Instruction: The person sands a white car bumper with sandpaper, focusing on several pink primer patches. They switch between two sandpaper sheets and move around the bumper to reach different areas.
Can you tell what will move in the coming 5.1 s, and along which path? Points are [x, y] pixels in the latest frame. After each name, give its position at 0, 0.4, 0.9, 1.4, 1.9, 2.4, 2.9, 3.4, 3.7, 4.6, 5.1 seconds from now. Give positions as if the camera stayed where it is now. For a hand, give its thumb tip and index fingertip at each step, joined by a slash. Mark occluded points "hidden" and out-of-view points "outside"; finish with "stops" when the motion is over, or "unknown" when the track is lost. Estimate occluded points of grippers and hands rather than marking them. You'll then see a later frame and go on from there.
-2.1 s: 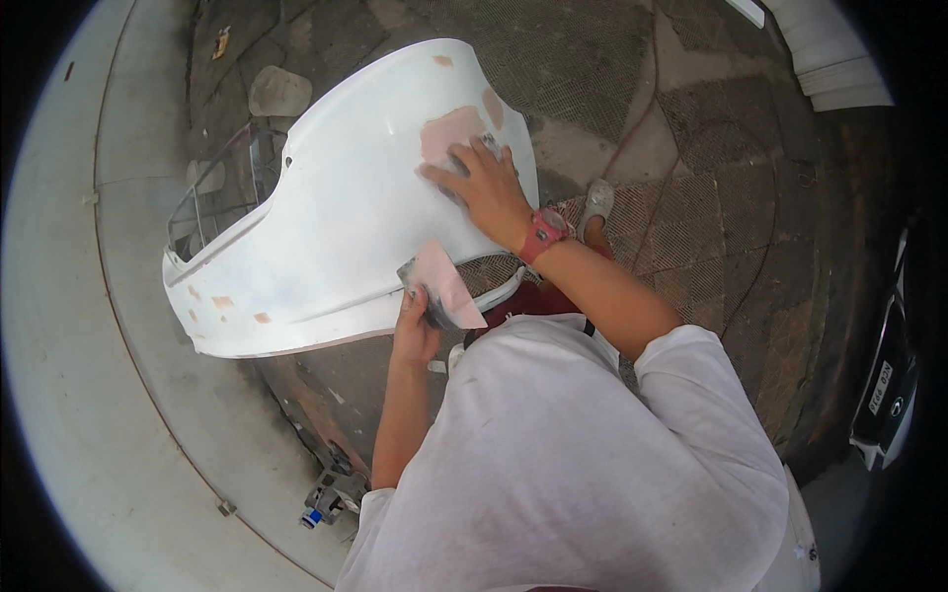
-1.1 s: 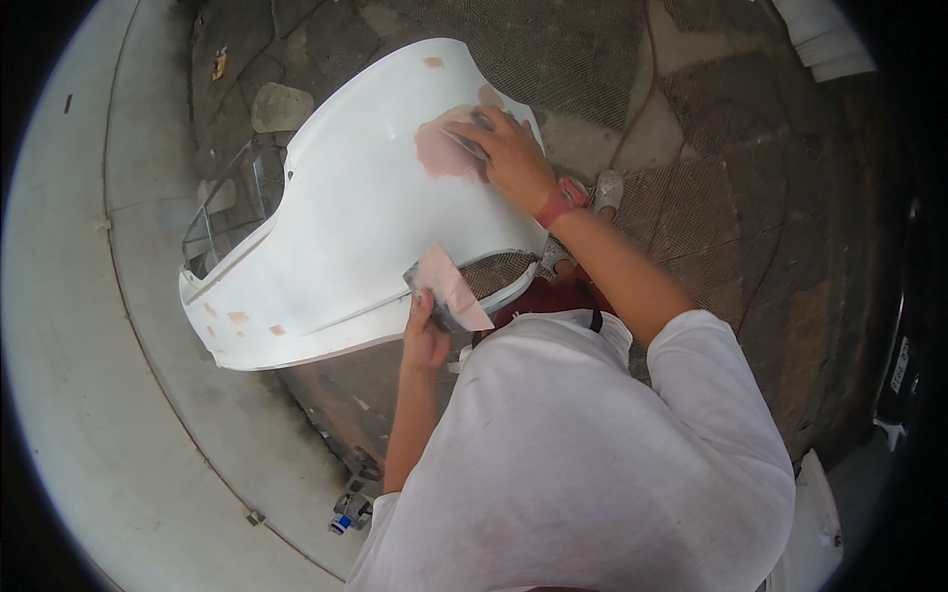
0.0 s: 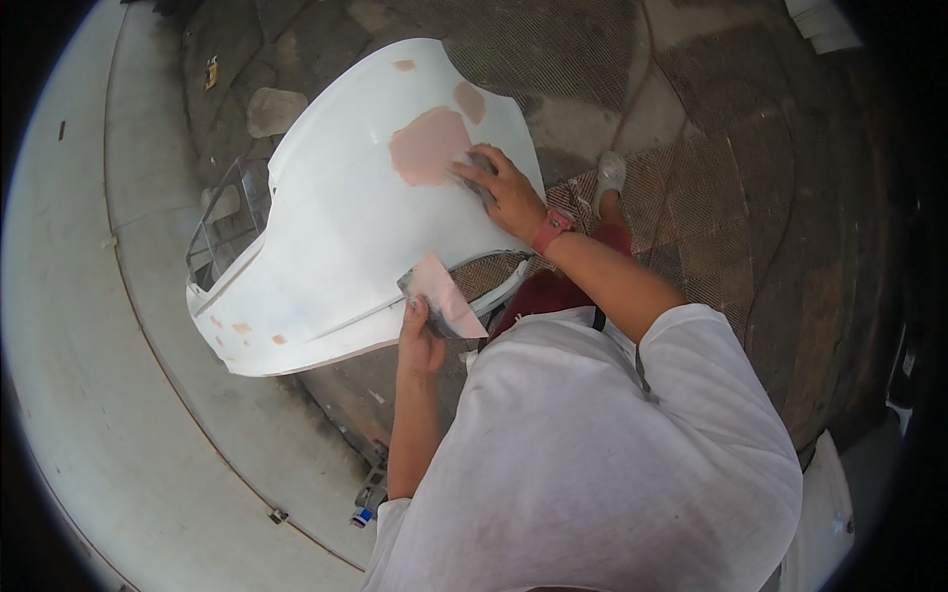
flat sheet with a thick pink coating: [440, 297] [436, 295] [440, 297] [439, 294] [417, 266] [401, 216] [401, 289] [421, 286] stops
gray flat sheet with a pink edge: [477, 175] [458, 111] [502, 171] [489, 141] [494, 236] [505, 201] [501, 127] [486, 122] [437, 132] [503, 133] [467, 150]
left hand: [415, 296]/[426, 274] [411, 294]/[421, 274] [414, 296]/[423, 276] [411, 293]/[423, 273] [389, 276]/[397, 253] [379, 227]/[370, 203] [371, 295]/[390, 269] [392, 290]/[409, 266] stops
right hand: [492, 184]/[454, 163] [482, 123]/[442, 105] [511, 176]/[479, 154] [494, 148]/[474, 130] [513, 258]/[469, 220] [529, 248]/[476, 227] [497, 120]/[491, 113] [470, 121]/[469, 108] [427, 153]/[438, 107] [490, 125]/[495, 124] [462, 172]/[470, 134]

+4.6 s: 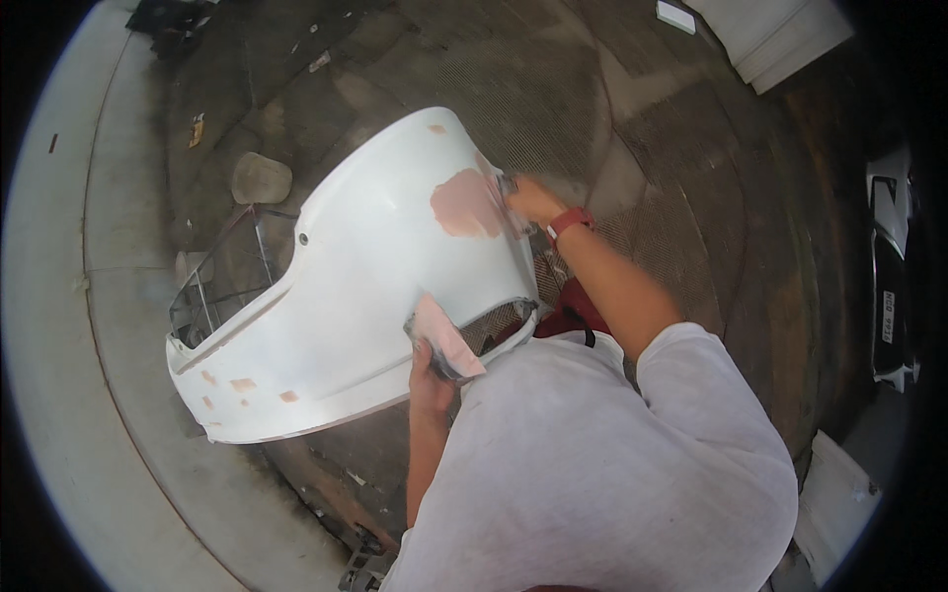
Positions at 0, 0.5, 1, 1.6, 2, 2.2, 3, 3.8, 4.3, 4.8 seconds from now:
gray flat sheet with a pink edge: [511, 200] [485, 212] [480, 232] [501, 188] [448, 209] [434, 242] [505, 205] [532, 223] [500, 237] [479, 273]
right hand: [502, 192]/[502, 192] [482, 231]/[486, 199] [484, 253]/[481, 217] [489, 179]/[487, 172] [452, 236]/[451, 193] [452, 266]/[434, 222] [499, 208]/[496, 201] [527, 237]/[522, 212] [508, 251]/[497, 221] [506, 287]/[482, 254]

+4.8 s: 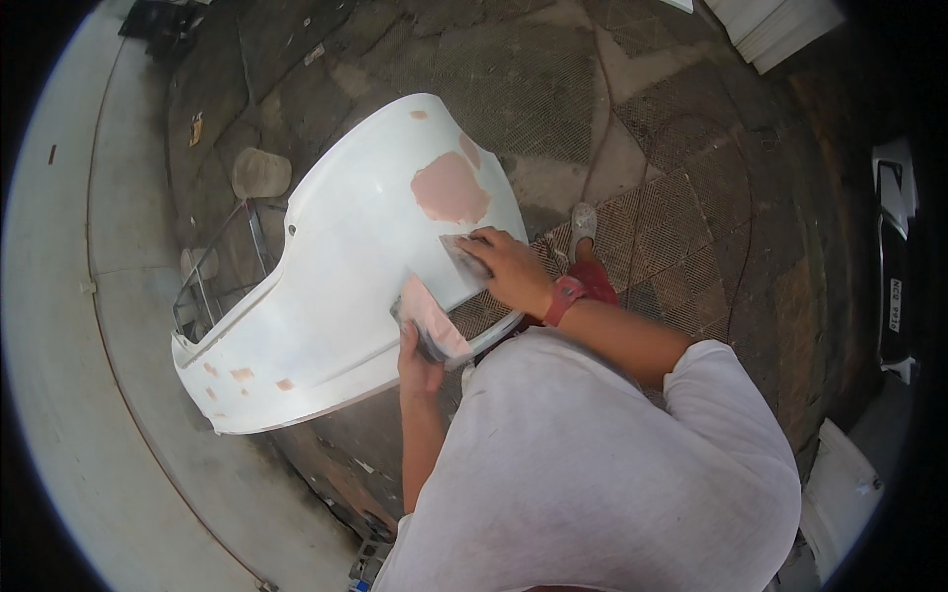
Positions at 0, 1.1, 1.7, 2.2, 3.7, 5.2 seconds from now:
flat sheet with a thick pink coating: [428, 320] [428, 313] [468, 271] [427, 226] [400, 491] [233, 440]
gray flat sheet with a pink edge: [465, 256] [419, 198] [508, 214] [484, 243] [399, 491] [224, 416]
left hand: [404, 322]/[418, 304] [404, 320]/[416, 301] [440, 270]/[444, 251] [408, 234]/[417, 217] [398, 506]/[392, 493] [227, 449]/[226, 434]
right hand: [493, 269]/[467, 237] [440, 206]/[422, 193] [536, 248]/[508, 214] [523, 275]/[471, 267] [433, 485]/[422, 511] [394, 198]/[463, 181]

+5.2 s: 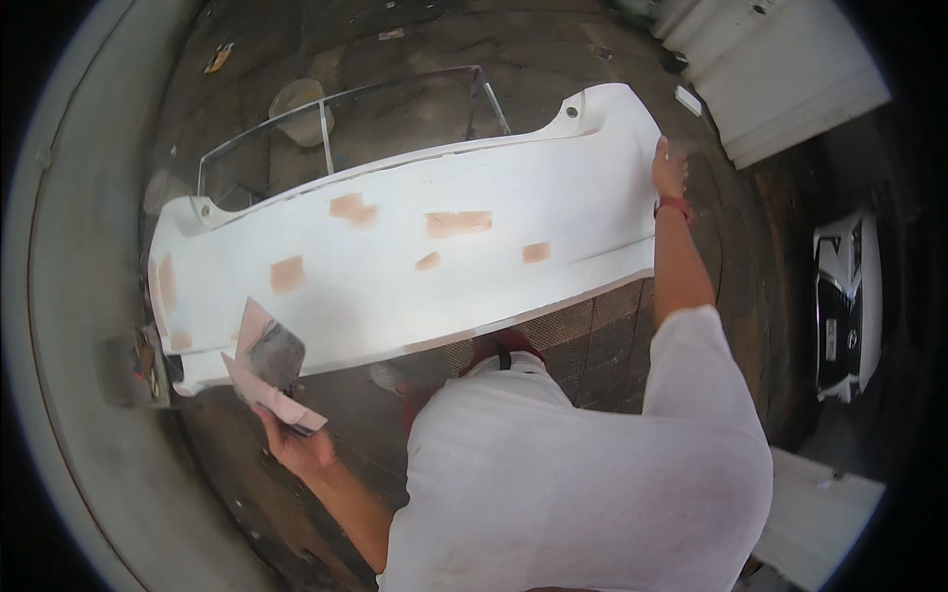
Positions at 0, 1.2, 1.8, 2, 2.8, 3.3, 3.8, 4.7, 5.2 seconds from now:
flat sheet with a thick pink coating: [275, 397] [204, 406] [233, 361] [277, 324] [183, 276] [218, 303] stops
gray flat sheet with a pink edge: [268, 345] [199, 370] [231, 315] [322, 272] [335, 227] [238, 249] [237, 247] [261, 240] [296, 230]
left hand: [256, 414]/[259, 384] [189, 420]/[195, 396] [207, 364]/[226, 336] [239, 323]/[266, 296] [163, 281]/[175, 265] [197, 302]/[212, 285] stops
right hand: [647, 137]/[677, 149] [220, 322]/[202, 274] [262, 338]/[269, 298] [326, 289]/[341, 256] [328, 266]/[329, 209] [246, 273]/[223, 242] [246, 273]/[226, 239] [271, 268]/[247, 230] [308, 263]/[280, 218]

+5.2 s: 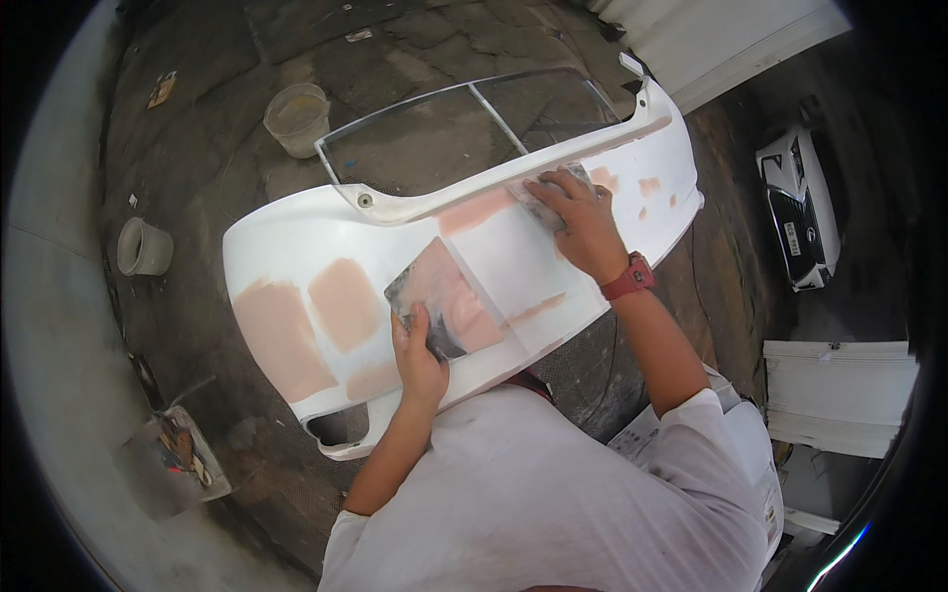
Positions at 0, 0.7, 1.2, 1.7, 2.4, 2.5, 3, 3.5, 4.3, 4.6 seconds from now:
flat sheet with a thick pink coating: [443, 300] [440, 300] [434, 301] [430, 303] [425, 309] [425, 307] [407, 311] [382, 316] [366, 317] [457, 254]
gray flat sheet with a pink edge: [554, 197] [580, 196] [604, 183] [618, 178] [631, 173] [643, 165] [650, 156] [658, 150] [664, 156] [644, 215]
left hand: [416, 307]/[407, 283] [411, 307]/[402, 283] [407, 306]/[402, 286] [404, 308]/[392, 287] [400, 312]/[385, 293] [400, 312]/[384, 292] [386, 316]/[369, 298] [364, 322]/[355, 305] [352, 328]/[345, 308] [439, 270]/[413, 252]
right hand: [568, 226]/[532, 188] [595, 217]/[568, 187] [618, 204]/[590, 174] [630, 199]/[607, 169] [640, 192]/[623, 164] [647, 186]/[633, 157] [650, 178]/[639, 151] [657, 170]/[645, 146] [673, 173]/[658, 148] [654, 232]/[640, 211]

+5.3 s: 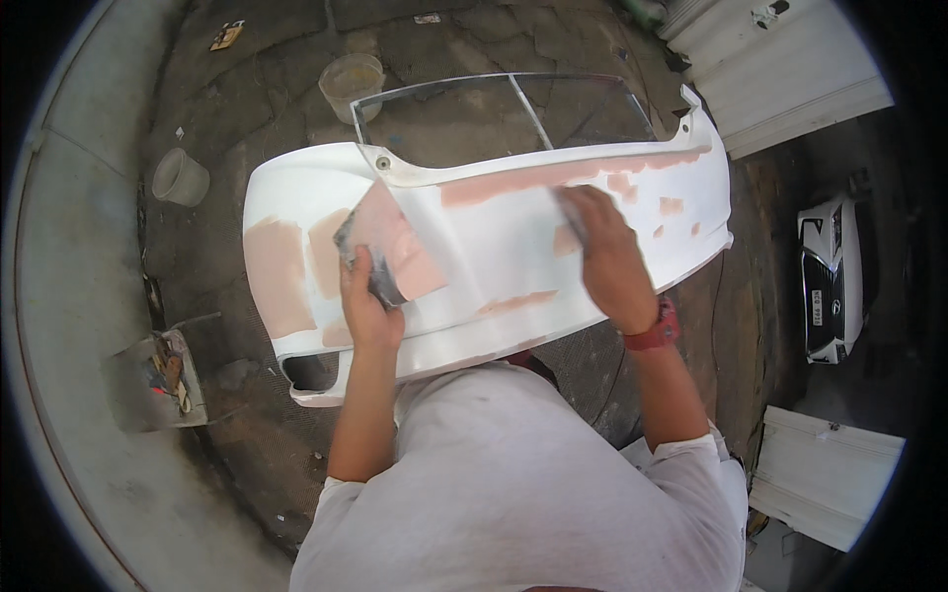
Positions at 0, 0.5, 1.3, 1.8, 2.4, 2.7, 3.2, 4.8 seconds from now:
flat sheet with a thick pink coating: [387, 246] [410, 255] [417, 257] [416, 259] [410, 259] [410, 261] [404, 261] [382, 263]
gray flat sheet with a pink edge: [572, 215] [499, 217] [533, 197] [583, 191] [603, 193] [634, 184] [654, 178] [629, 176]
left hand: [357, 249]/[359, 229] [381, 255]/[385, 234] [387, 257]/[390, 235] [386, 258]/[387, 233] [381, 258]/[383, 237] [381, 260]/[380, 239] [376, 260]/[374, 239] [361, 267]/[351, 247]
right hand: [590, 239]/[558, 194] [510, 240]/[469, 204] [545, 226]/[512, 185] [588, 221]/[563, 178] [616, 220]/[589, 181] [640, 205]/[623, 172] [661, 204]/[644, 167] [629, 194]/[626, 174]

